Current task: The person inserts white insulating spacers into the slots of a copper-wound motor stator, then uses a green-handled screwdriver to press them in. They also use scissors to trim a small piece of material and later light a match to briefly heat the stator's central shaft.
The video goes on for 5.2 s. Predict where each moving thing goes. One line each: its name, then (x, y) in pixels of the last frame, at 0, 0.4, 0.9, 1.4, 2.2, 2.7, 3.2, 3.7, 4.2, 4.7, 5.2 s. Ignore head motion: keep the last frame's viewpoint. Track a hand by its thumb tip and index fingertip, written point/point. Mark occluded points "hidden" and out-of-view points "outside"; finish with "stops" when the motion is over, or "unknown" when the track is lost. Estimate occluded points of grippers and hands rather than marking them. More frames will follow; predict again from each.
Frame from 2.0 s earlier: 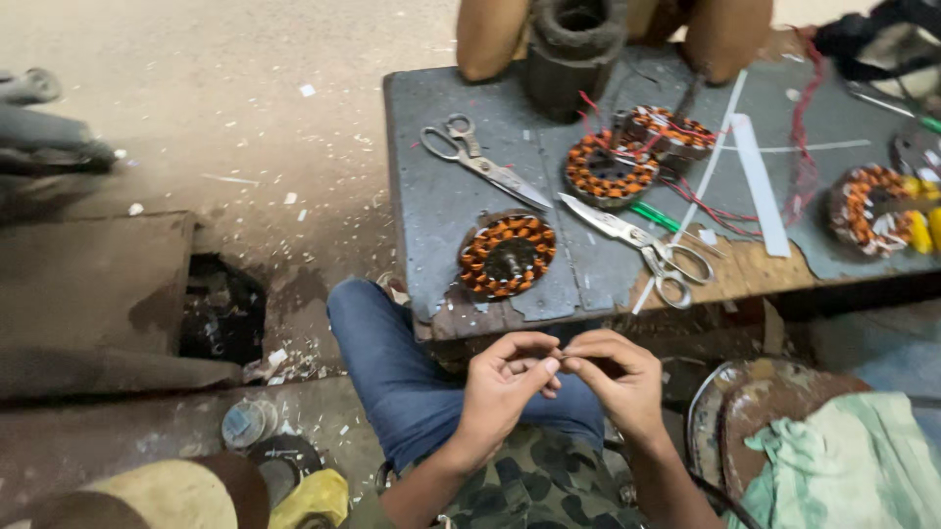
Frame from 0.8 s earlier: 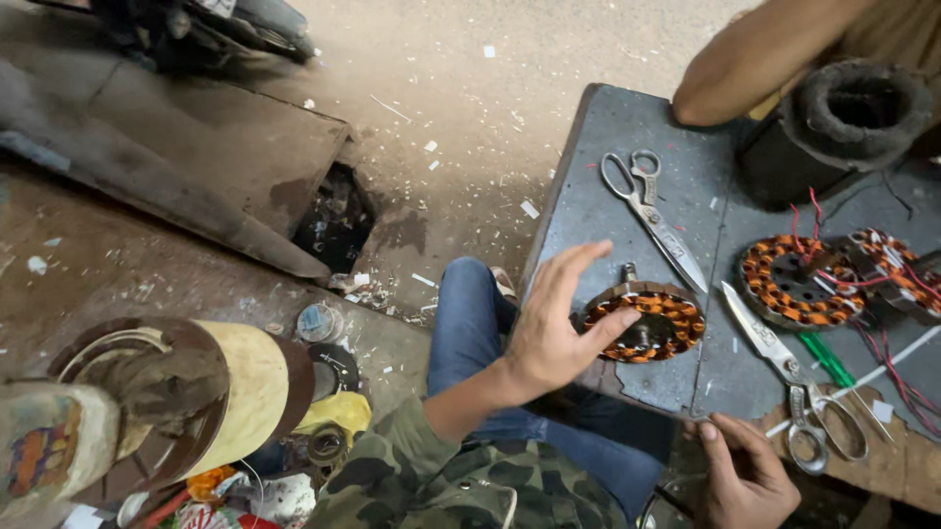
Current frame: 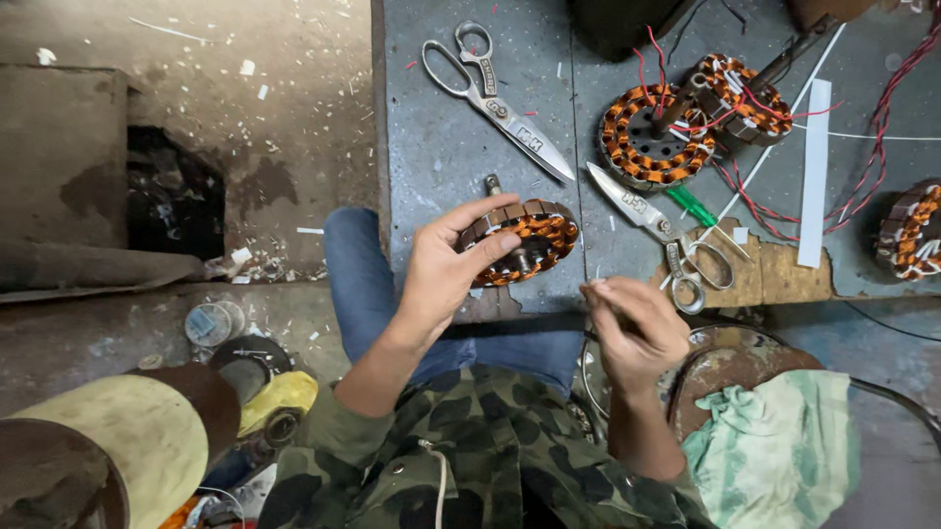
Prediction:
copper-wound stator with bare shaft: (518, 244) (527, 283) (536, 290) (542, 289) (551, 291) (548, 292) (545, 294) (537, 311) (539, 312) (532, 315) (509, 237)
small white insulating paper piece: (595, 278) (569, 294) (571, 307) (576, 306) (582, 307) (575, 306) (565, 312) hidden hidden hidden hidden
left hand: (510, 240)/(513, 201) (536, 310)/(532, 260) (545, 321)/(540, 265) (556, 316)/(559, 270) (564, 314)/(566, 273) (563, 325)/(565, 275) (559, 337)/(560, 281) (563, 363)/(553, 320) (561, 370)/(554, 327) (502, 270)/(495, 224) (519, 258)/(525, 236)
right hand: (595, 291)/(604, 282) (566, 298)/(570, 306) (566, 312)/(573, 310) (568, 316)/(578, 309) (574, 311)/(572, 307) (574, 319)/(573, 299) (566, 311)/(590, 287) (561, 350)/(573, 307) (560, 355)/(574, 313) (556, 367)/(576, 315) (572, 320)/(593, 302)

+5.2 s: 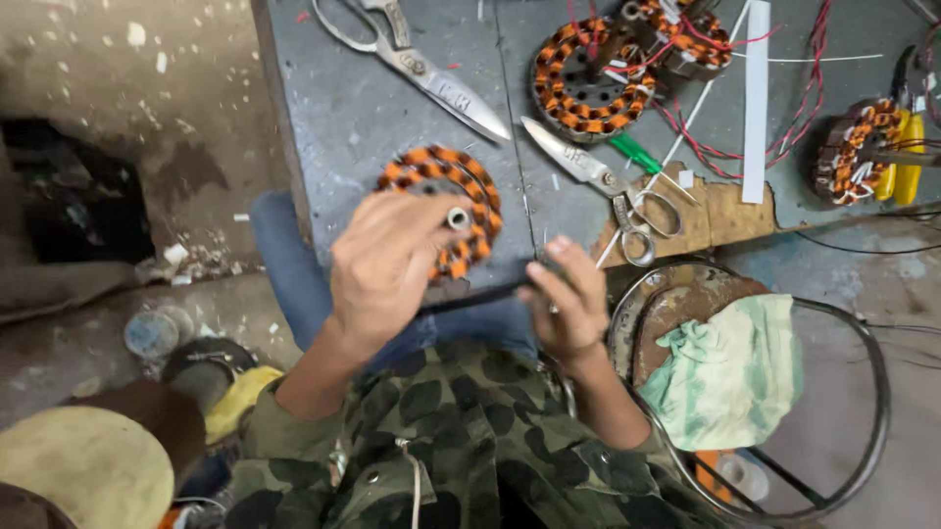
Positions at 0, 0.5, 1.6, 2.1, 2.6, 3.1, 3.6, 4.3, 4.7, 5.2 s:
copper-wound stator with bare shaft: (438, 210) (420, 180) stops
small white insulating paper piece: (685, 179) (685, 179) (685, 179) (674, 168) (686, 170) (592, 240) (495, 313) (505, 270) (512, 245) (464, 225)
left hand: (450, 233)/(451, 209) (448, 217)/(433, 166) (341, 273)/(336, 258) (402, 285)/(400, 275) (431, 294)/(433, 282) (484, 316)/(486, 301) (484, 319)/(482, 306) (479, 326)/(496, 301) (403, 250)/(425, 221) (449, 246)/(454, 206)
right hand: (521, 287)/(540, 266) (624, 236)/(627, 231) (661, 237)/(664, 214) (676, 192)/(667, 173) (666, 183)/(671, 162) (633, 248)/(641, 244) (505, 309)/(506, 302) (512, 290)/(510, 285) (527, 242)/(523, 237) (484, 227)/(482, 214)

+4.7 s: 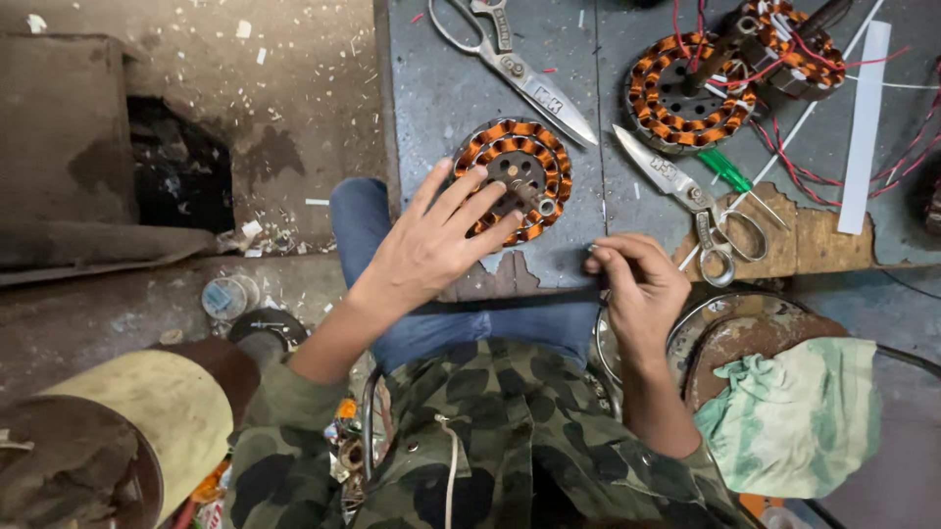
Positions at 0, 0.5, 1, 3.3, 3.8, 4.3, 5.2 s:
small white insulating paper piece: (593, 248) (551, 223) hidden hidden hidden hidden hidden
left hand: (487, 242)/(513, 216) (530, 242)/(543, 204) (531, 241)/(543, 204) unknown
right hand: (605, 248)/(602, 243) (567, 228)/(567, 215) (558, 234)/(561, 222) outside outside unknown

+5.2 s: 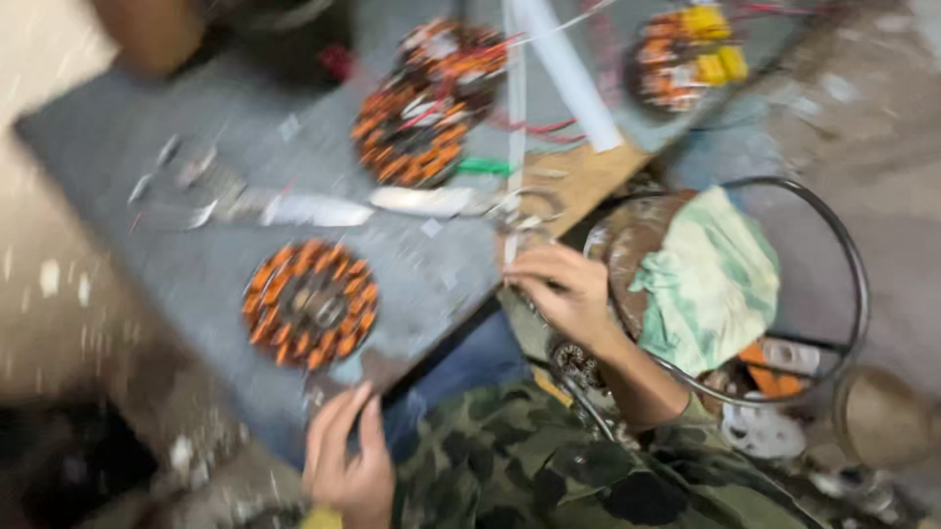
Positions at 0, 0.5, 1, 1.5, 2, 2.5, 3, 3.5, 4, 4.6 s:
copper-wound stator with bare shaft: (310, 304) (310, 304) (310, 304) (310, 304) (310, 304) (310, 304) (310, 304) (326, 279) stops
small white insulating paper piece: hidden outside (639, 79) (530, 216) (425, 347) (443, 371) (453, 320) (410, 297) hidden hidden
right hand: (528, 272)/(524, 261) outside outside (642, 166)/(639, 166) (440, 348)/(430, 327) (455, 367)/(445, 357) (458, 315)/(455, 316) (422, 293)/(414, 286) (397, 303)/(392, 293) (400, 313)/(385, 300)

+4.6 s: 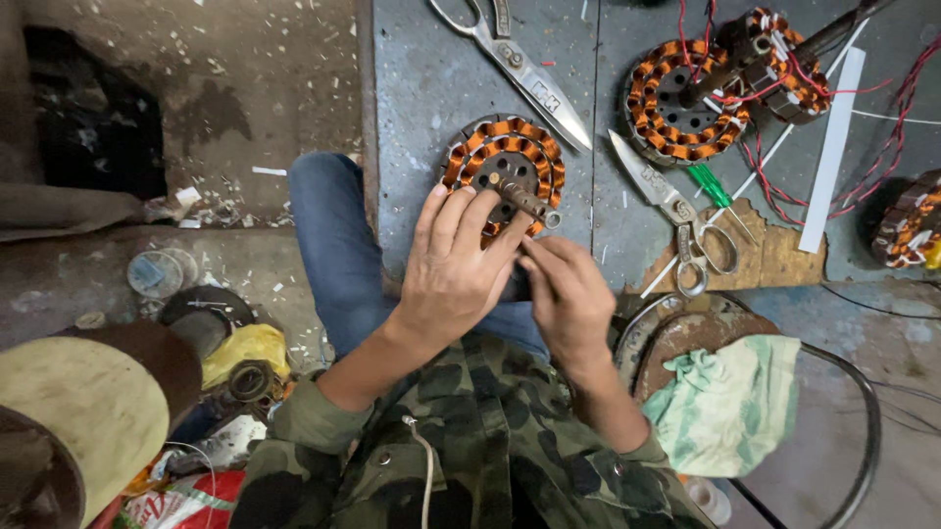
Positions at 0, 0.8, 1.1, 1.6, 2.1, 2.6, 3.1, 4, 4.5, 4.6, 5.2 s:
left hand: (513, 252)/(519, 210) (612, 286)/(602, 254) (549, 219)/(553, 157) (573, 197)/(591, 190) (538, 219)/(557, 178) (482, 243)/(484, 214) (567, 288)/(576, 263) (536, 386)/(544, 327) (478, 258)/(496, 219) (471, 248)/(496, 218) (495, 269)/(511, 235)
right hand: (533, 254)/(537, 235) (508, 224)/(527, 200) (569, 235)/(574, 227) (527, 185)/(538, 168) (539, 209)/(554, 175) (624, 231)/(600, 254) (680, 341)/(647, 328) (516, 291)/(499, 292) (550, 238)/(555, 228) (532, 243)/(537, 235) (514, 275)/(521, 266)

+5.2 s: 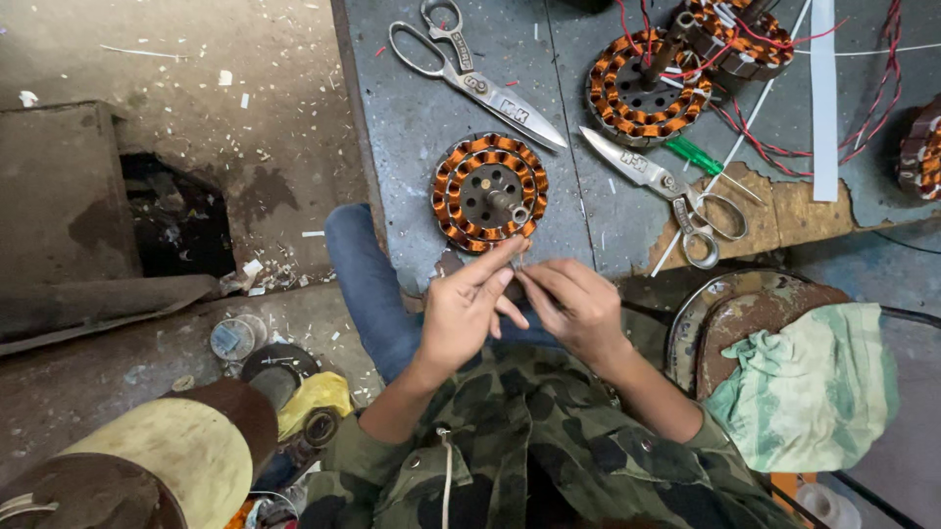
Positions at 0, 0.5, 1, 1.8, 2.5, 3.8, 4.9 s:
steel scissors with shorter blades: (666, 184) (666, 184) (666, 184) (666, 184) (653, 240) (666, 202) (653, 177)
left hand: (508, 272)/(517, 238) (521, 264)/(530, 246) (519, 266)/(530, 249) (519, 263)/(523, 249) (484, 252)/(491, 242) (499, 272)/(500, 259) (476, 284)/(477, 270)
right hand: (528, 275)/(532, 265) (553, 266)/(559, 257) (554, 262)/(561, 253) (630, 252)/(630, 236) (652, 308)/(674, 250) (688, 258)/(684, 194) (524, 263)/(516, 240)

